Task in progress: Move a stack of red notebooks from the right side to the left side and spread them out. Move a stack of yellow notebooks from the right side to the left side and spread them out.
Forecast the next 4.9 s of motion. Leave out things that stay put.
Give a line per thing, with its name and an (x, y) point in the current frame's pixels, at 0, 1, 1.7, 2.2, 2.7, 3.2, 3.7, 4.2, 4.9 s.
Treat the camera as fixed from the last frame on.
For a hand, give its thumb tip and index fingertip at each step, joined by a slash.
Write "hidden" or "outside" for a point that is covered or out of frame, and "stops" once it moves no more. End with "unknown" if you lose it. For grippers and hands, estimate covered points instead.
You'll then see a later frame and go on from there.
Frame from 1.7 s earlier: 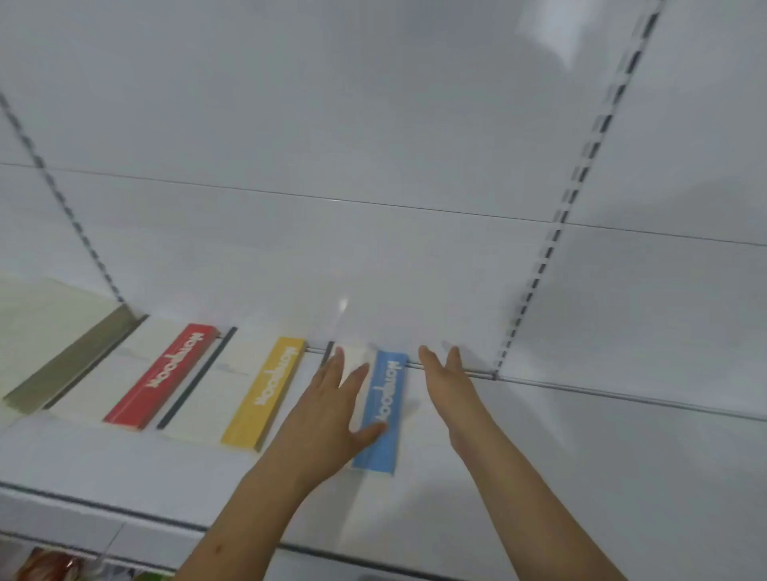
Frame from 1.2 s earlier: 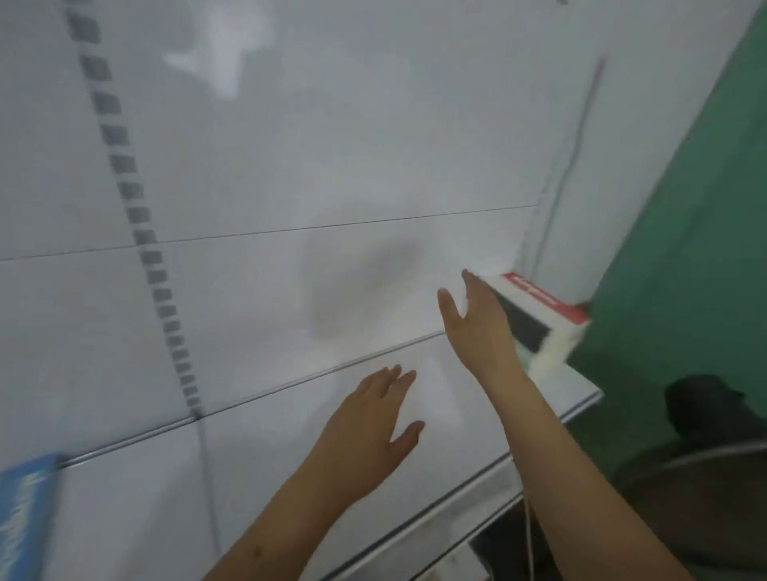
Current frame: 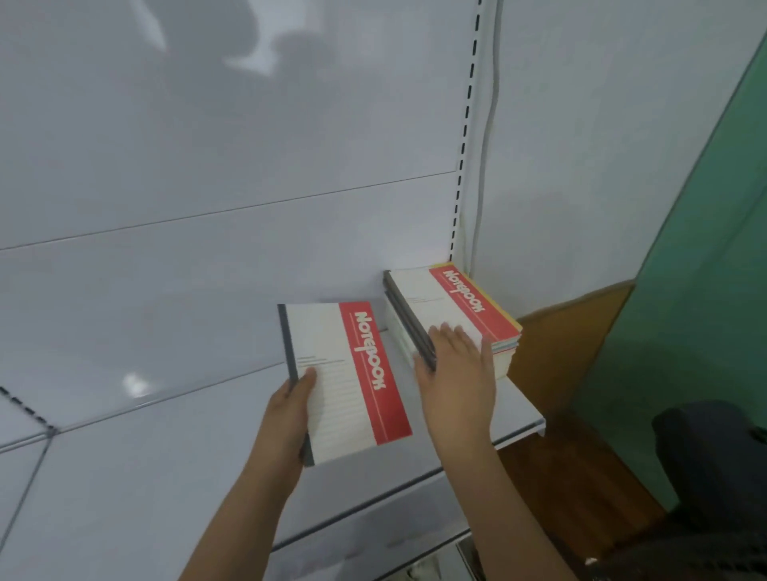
red-striped notebooks: (344, 379) (234, 416) outside outside outside outside outside stops
left hand: (314, 367)/(329, 370) (180, 442)/(198, 421) outside outside outside outside outside outside (342, 497)/(357, 432)
right hand: (414, 350)/(433, 324) (255, 366)/(269, 355) outside outside outside outside outside outside (408, 364)/(459, 329)

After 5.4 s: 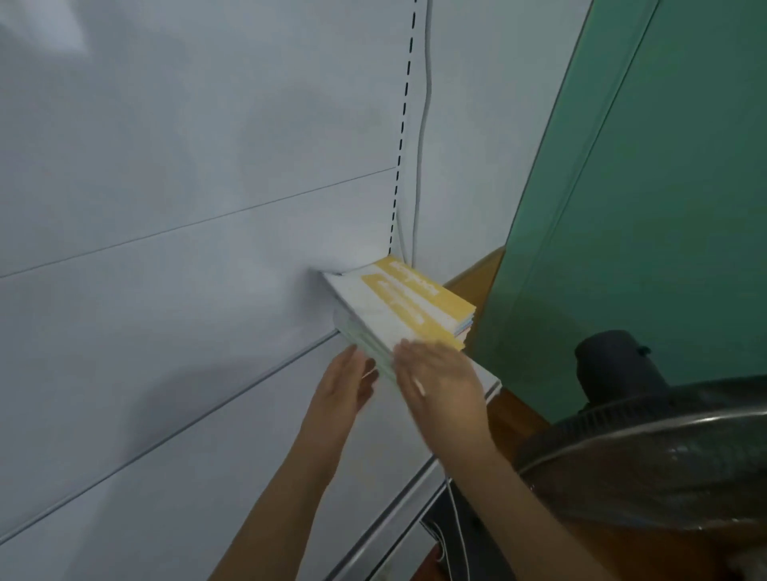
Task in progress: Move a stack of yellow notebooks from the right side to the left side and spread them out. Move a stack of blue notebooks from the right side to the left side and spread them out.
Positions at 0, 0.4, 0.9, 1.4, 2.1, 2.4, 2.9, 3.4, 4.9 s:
yellow-striped notebooks: (393, 309) (298, 342) (365, 336) (270, 492) hidden hidden hidden hidden hidden
left hand: (360, 351)/(374, 343) (297, 347)/(291, 333) (312, 345)/(357, 342) (251, 520)/(237, 499) unknown
right hand: (399, 363)/(395, 351) (402, 328)/(419, 302) (388, 380)/(378, 359) (291, 410)/(285, 399) unknown

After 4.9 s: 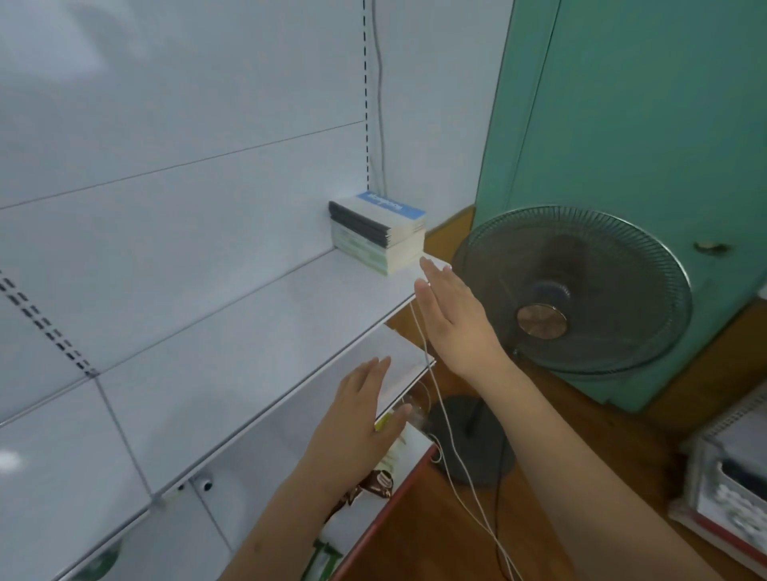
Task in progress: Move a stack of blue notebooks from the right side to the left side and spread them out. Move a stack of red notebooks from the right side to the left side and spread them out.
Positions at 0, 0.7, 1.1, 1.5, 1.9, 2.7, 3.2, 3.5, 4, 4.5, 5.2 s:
blue-striped notebooks: (379, 211) (379, 211) (367, 221) (313, 249) (343, 238) (158, 414) outside outside outside outside outside
left hand: (409, 400)/(388, 350) (388, 275)/(374, 248) (352, 223)/(360, 226) (304, 231)/(312, 232) (306, 229)/(328, 236) (108, 444)/(130, 438) outside outside outside outside (324, 388)/(292, 335)
right hand: (418, 283)/(421, 255) (377, 212)/(390, 191) (364, 226)/(364, 235) (376, 227)/(383, 223) (353, 245)/(350, 242) (174, 355)/(159, 364) outside outside outside outside (303, 275)/(322, 248)

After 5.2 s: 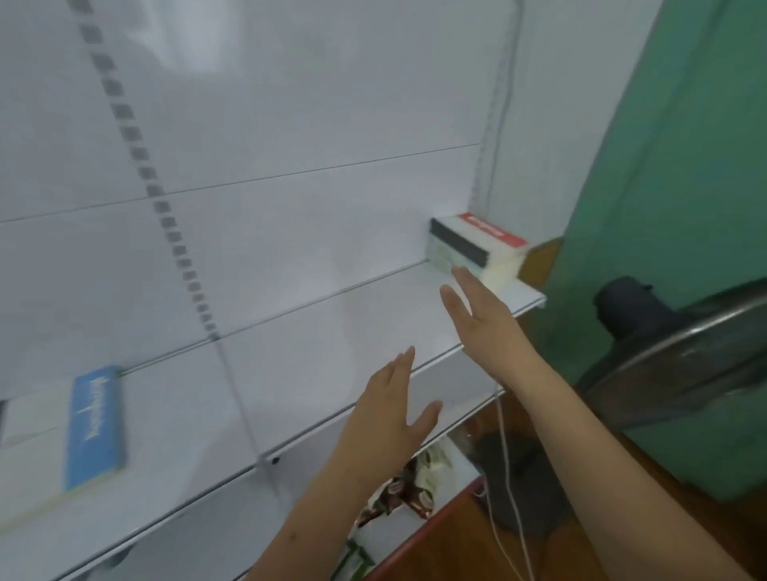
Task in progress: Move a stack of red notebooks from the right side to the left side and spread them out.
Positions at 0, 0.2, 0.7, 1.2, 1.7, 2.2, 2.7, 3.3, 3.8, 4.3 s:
red-striped notebooks: (479, 234) (479, 234) (479, 234) (479, 233) (418, 267) (435, 246) (389, 301) (95, 437) outside outside
left hand: (442, 395)/(414, 339) (534, 356)/(503, 309) (529, 314)/(506, 280) (467, 279)/(452, 267) (410, 260)/(412, 257) (424, 246)/(428, 248) (373, 300)/(373, 304) (46, 535)/(72, 517) outside outside
right hand: (441, 285)/(451, 262) (544, 271)/(546, 242) (538, 251)/(549, 227) (486, 247)/(484, 251) (472, 246)/(484, 235) (441, 272)/(429, 274) (392, 269)/(384, 273) (127, 368)/(117, 381) outside outside

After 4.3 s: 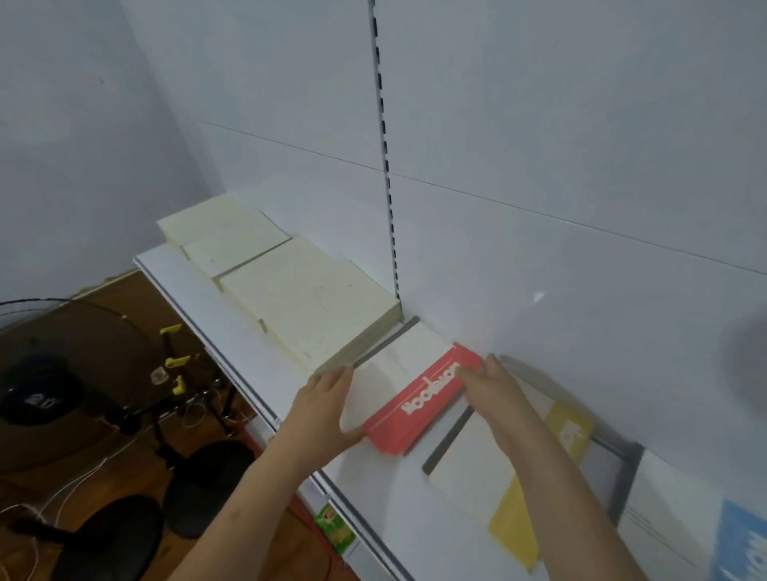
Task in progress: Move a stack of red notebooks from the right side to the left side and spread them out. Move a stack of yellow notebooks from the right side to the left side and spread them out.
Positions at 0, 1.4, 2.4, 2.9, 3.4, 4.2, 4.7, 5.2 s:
left hand: (374, 419)/(350, 358) outside/(593, 468) unknown
right hand: (458, 369)/(481, 353) (695, 401)/outside unknown

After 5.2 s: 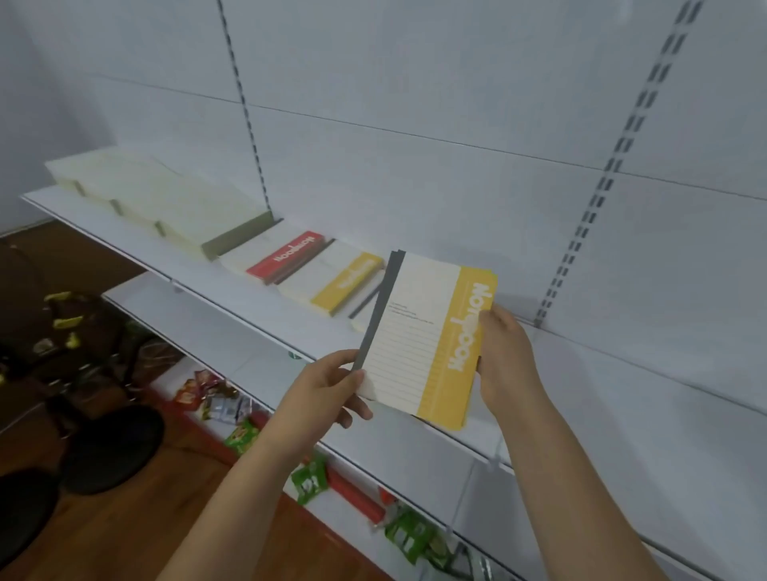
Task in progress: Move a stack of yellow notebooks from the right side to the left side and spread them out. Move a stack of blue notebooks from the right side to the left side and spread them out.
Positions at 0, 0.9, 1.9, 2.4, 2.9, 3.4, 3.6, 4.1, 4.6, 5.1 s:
yellow-striped notebooks: (425, 338) (328, 278) stops
blue-striped notebooks: outside outside outside outside outside outside outside outside outside (622, 399)
left hand: (359, 371)/(375, 356) (294, 301)/(299, 260) (341, 298)/(352, 242) outside outside outside outside outside outside (585, 420)/(583, 410)
right hand: (477, 318)/(459, 318) (351, 249)/(371, 262) (390, 200)/(427, 211) outside unknown

